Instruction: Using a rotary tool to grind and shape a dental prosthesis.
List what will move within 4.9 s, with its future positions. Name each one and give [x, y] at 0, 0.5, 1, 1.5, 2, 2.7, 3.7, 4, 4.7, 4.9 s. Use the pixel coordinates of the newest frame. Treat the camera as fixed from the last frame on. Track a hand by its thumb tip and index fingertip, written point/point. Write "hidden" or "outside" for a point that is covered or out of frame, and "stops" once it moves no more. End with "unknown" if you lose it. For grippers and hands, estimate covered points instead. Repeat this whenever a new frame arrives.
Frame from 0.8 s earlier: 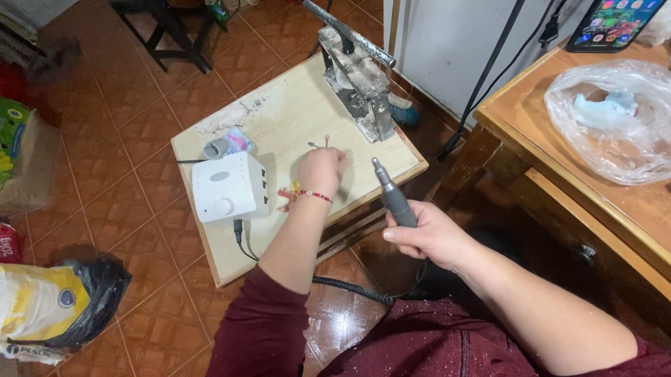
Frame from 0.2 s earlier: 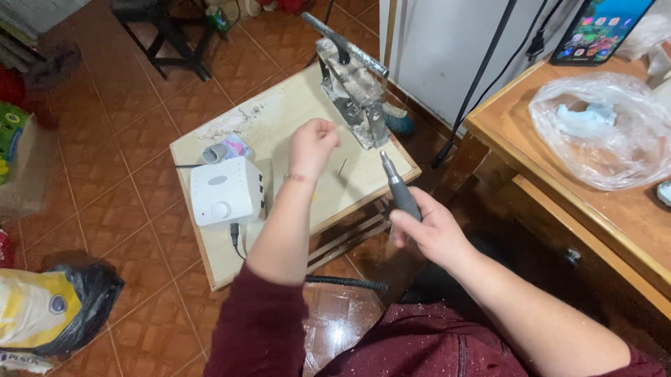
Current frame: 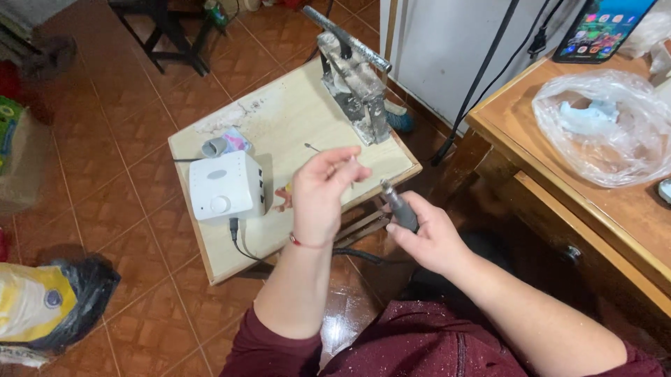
gray rotary tool handpiece: [401, 209] [396, 229] [396, 223] [415, 222] [432, 216] [434, 234] [422, 270] [433, 275] [432, 280] [431, 282]
pink-tipped grinding bit: [353, 161] [355, 191] [364, 195] [399, 167] [429, 166] [427, 200] [419, 274] [429, 286] stops
pink dental prosthesis: [283, 197] [283, 197] [283, 197] [283, 197] [283, 197] [286, 201] [372, 284] [399, 292] stops
left hand: [355, 164]/[352, 148] [359, 186]/[350, 183] [372, 195]/[362, 192] [306, 198]/[269, 154] [263, 184]/[242, 151] [288, 215]/[285, 207] [387, 302]/[377, 248] [411, 321]/[406, 261] [401, 327]/[412, 278] [403, 331]/[413, 278]
right hand: [388, 229]/[389, 213] [383, 246]/[382, 232] [390, 238]/[398, 225] [418, 212]/[397, 217] [416, 229]/[418, 226] [420, 242]/[409, 242] [401, 292]/[412, 271] [412, 304]/[419, 274] [410, 300]/[424, 282] [413, 296]/[419, 285]

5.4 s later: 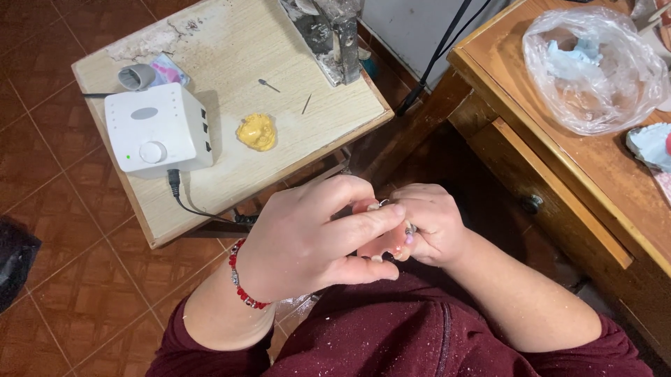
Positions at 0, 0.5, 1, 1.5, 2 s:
gray rotary tool handpiece: [412, 228] [413, 224] [411, 224] [413, 227] [442, 208]
pink-tipped grinding bit: [410, 239] [410, 234] [409, 232] [411, 237] [463, 198]
pink dental prosthesis: [386, 240] [386, 238] [386, 239] [387, 240] [402, 212]
left hand: [389, 278]/[399, 215] [387, 276]/[401, 217] [383, 277]/[399, 220] [387, 279]/[401, 219] [404, 255]/[389, 188]
right hand: [388, 253]/[395, 228] [391, 245]/[399, 225] [396, 239]/[395, 230] [395, 243]/[390, 228] [419, 218]/[409, 220]

